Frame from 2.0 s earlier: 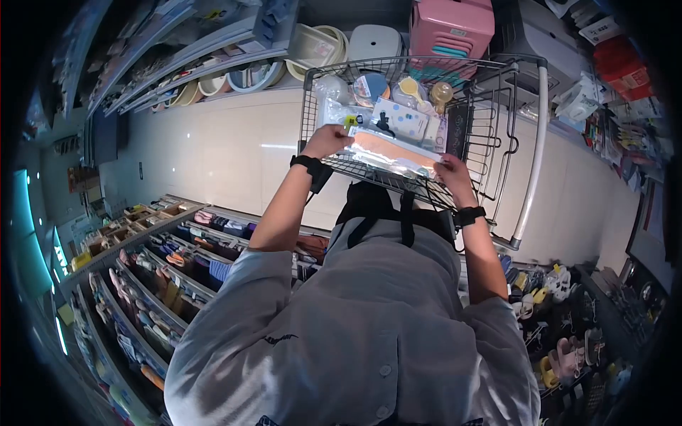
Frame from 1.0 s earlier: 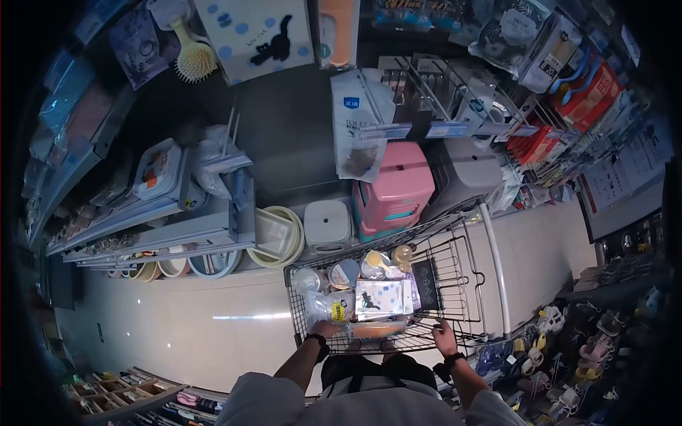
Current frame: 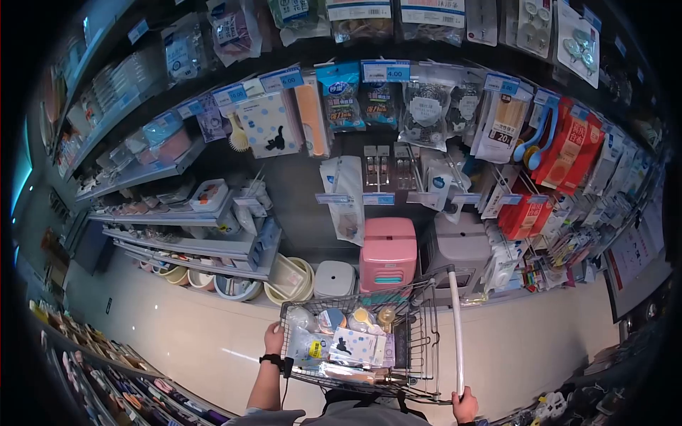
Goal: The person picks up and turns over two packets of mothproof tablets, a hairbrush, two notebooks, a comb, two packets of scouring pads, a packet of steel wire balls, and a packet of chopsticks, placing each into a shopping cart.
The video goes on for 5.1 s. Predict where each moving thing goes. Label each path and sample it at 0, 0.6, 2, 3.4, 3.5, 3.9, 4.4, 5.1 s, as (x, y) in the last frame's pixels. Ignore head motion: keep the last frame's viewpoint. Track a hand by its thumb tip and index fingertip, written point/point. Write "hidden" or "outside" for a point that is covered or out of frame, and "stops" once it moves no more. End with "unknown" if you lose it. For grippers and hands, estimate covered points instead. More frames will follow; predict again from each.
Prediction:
blue scouring pad packet: (341, 98) (341, 98) (346, 136) (294, 348) (275, 352) (237, 352) (246, 343) (250, 340)
blue scouring pad packet: hidden hidden (310, 123) (258, 314) (258, 314) (258, 314) (258, 314) (245, 319)
left hand: (281, 329)/(276, 324) (319, 121)/(316, 105) (331, 172)/(333, 149) (221, 331)/(224, 330) (213, 335)/(217, 334) (199, 324)/(203, 325) (246, 317)/(247, 315) (242, 322)/(240, 317)
right hand: (454, 395)/(462, 391) (353, 143)/(357, 125) (335, 161)/(336, 153) (295, 352)/(294, 348) (274, 356)/(274, 351) (233, 356)/(238, 353) (244, 348)/(248, 345) (246, 344)/(250, 342)

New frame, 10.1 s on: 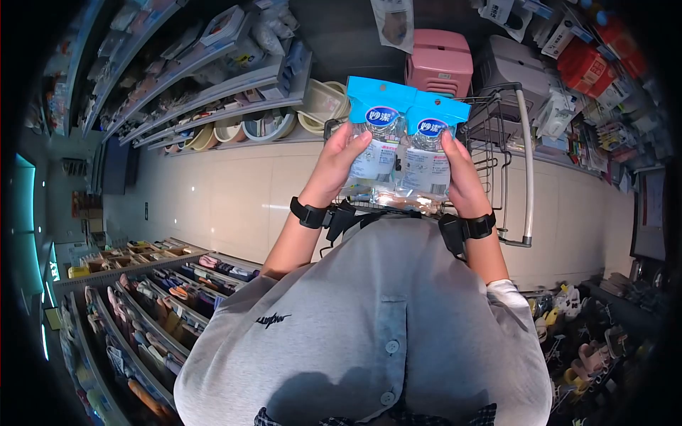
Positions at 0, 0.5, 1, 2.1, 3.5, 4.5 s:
blue scouring pad packet: (430, 146) (432, 150) (433, 148) (427, 146) (449, 146) (467, 151)
blue scouring pad packet: (375, 133) (377, 141) (376, 135) (366, 135) (345, 130) (341, 143)
left hand: (369, 134)/(376, 120) (366, 132)/(374, 131) (364, 129)/(374, 129) (353, 135)/(363, 126) (319, 128)/(365, 130) (335, 134)/(357, 131)
right hand: (447, 133)/(427, 129) (441, 136)/(426, 137) (444, 137)/(431, 134) (441, 141)/(429, 135) (456, 141)/(440, 139) (473, 145)/(454, 137)

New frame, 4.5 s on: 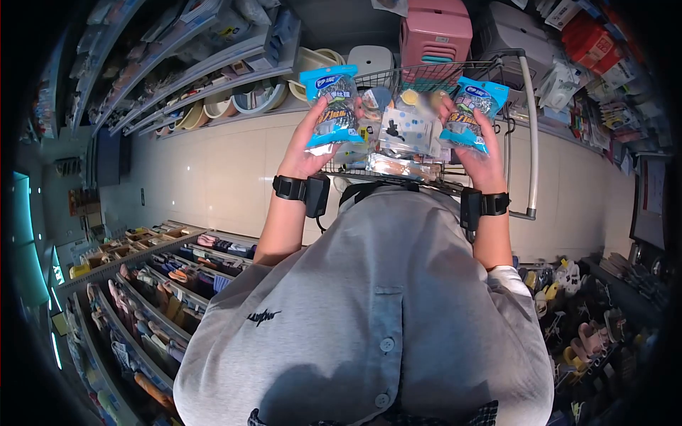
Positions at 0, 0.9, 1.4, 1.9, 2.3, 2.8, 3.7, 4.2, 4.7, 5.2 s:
wire shopping cart: (426, 128) (426, 128) (426, 128) (426, 128) (426, 128) (426, 128) (421, 129) (440, 142) (465, 145) (485, 136)
blue scouring pad packet: (471, 114) (372, 132) (356, 169) (352, 160) (359, 152) hidden hidden hidden hidden hidden
blue scouring pad packet: (331, 106) (291, 135) (337, 161) (350, 179) (353, 179) (354, 175) (405, 174) stops
left hand: (323, 96)/(348, 93) (280, 128)/(288, 121) (314, 146)/(318, 137) (339, 160)/(342, 156) (344, 160)/(345, 158) (341, 164)/(338, 167) (322, 174)/(324, 176) (342, 178)/(348, 177) (343, 155)/(342, 157) unknown
right hand: (478, 109)/(456, 99) (372, 140)/(380, 130) (349, 165)/(349, 159) (353, 163)/(350, 161) (350, 163)/(351, 160) (348, 158)/(350, 157) (524, 197)/(534, 198) (541, 219)/(550, 218) (569, 228)/(568, 226) unknown

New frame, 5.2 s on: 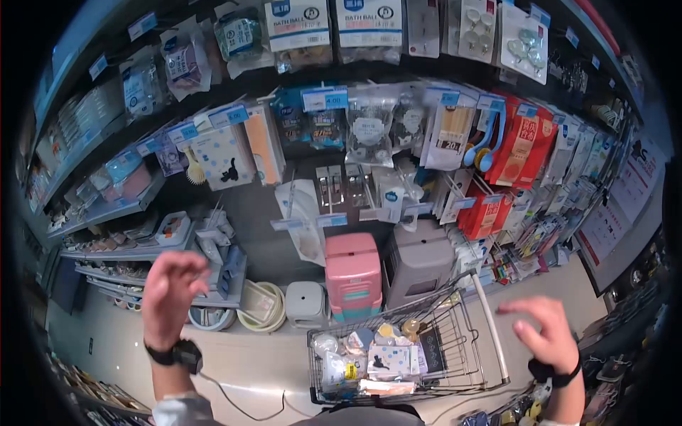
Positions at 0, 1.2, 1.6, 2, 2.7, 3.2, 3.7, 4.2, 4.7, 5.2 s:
silver steel wire ball packet: (369, 130) (363, 130) (375, 130) (381, 180) (409, 379) (460, 362) (464, 352) (458, 347) (455, 358) (455, 359)
left hand: (172, 278)/(194, 256) (365, 129)/(358, 122) (384, 135)/(378, 129) (390, 177)/(388, 173) (397, 410)/(400, 384) (448, 400)/(448, 377) (470, 393)/(464, 366) (457, 392)/(447, 365) (435, 387)/(428, 366) (443, 399)/(427, 367)
right hand: (508, 322)/(502, 302) (371, 147)/(376, 117) (376, 154)/(378, 128) (387, 204)/(387, 179) (431, 366)/(429, 347) (489, 341)/(476, 329) (484, 326)/(468, 328) (483, 325)/(466, 324) (492, 352)/(478, 337) (489, 341)/(474, 335)

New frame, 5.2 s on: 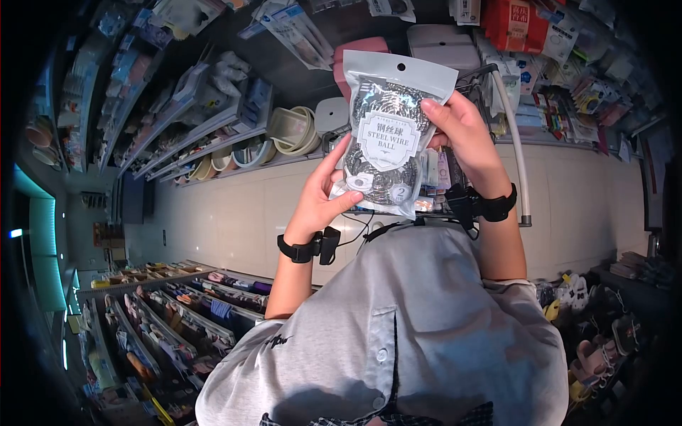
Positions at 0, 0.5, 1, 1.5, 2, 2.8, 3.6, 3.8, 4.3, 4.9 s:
silver steel wire ball packet: (389, 135) (389, 148) (369, 119) (395, 146) (408, 153) (395, 140) (385, 143) (388, 142) (389, 133) (381, 141)
left hand: (364, 193)/(351, 141) (358, 189)/(351, 136) (326, 150)/(331, 130) (347, 167)/(382, 185) (380, 199)/(386, 188) (375, 192)/(380, 185) (347, 174)/(360, 168) (345, 172)/(360, 168) (353, 176)/(362, 170) (335, 169)/(352, 168)
right hand: (424, 105)/(411, 98) (429, 98)/(413, 109) (419, 123)/(420, 94) (418, 106)/(420, 98) (413, 112)/(420, 97) (434, 106)/(432, 92) (437, 108)/(433, 93) (439, 108)/(435, 92) (442, 109)/(437, 91) (425, 102)/(418, 102)

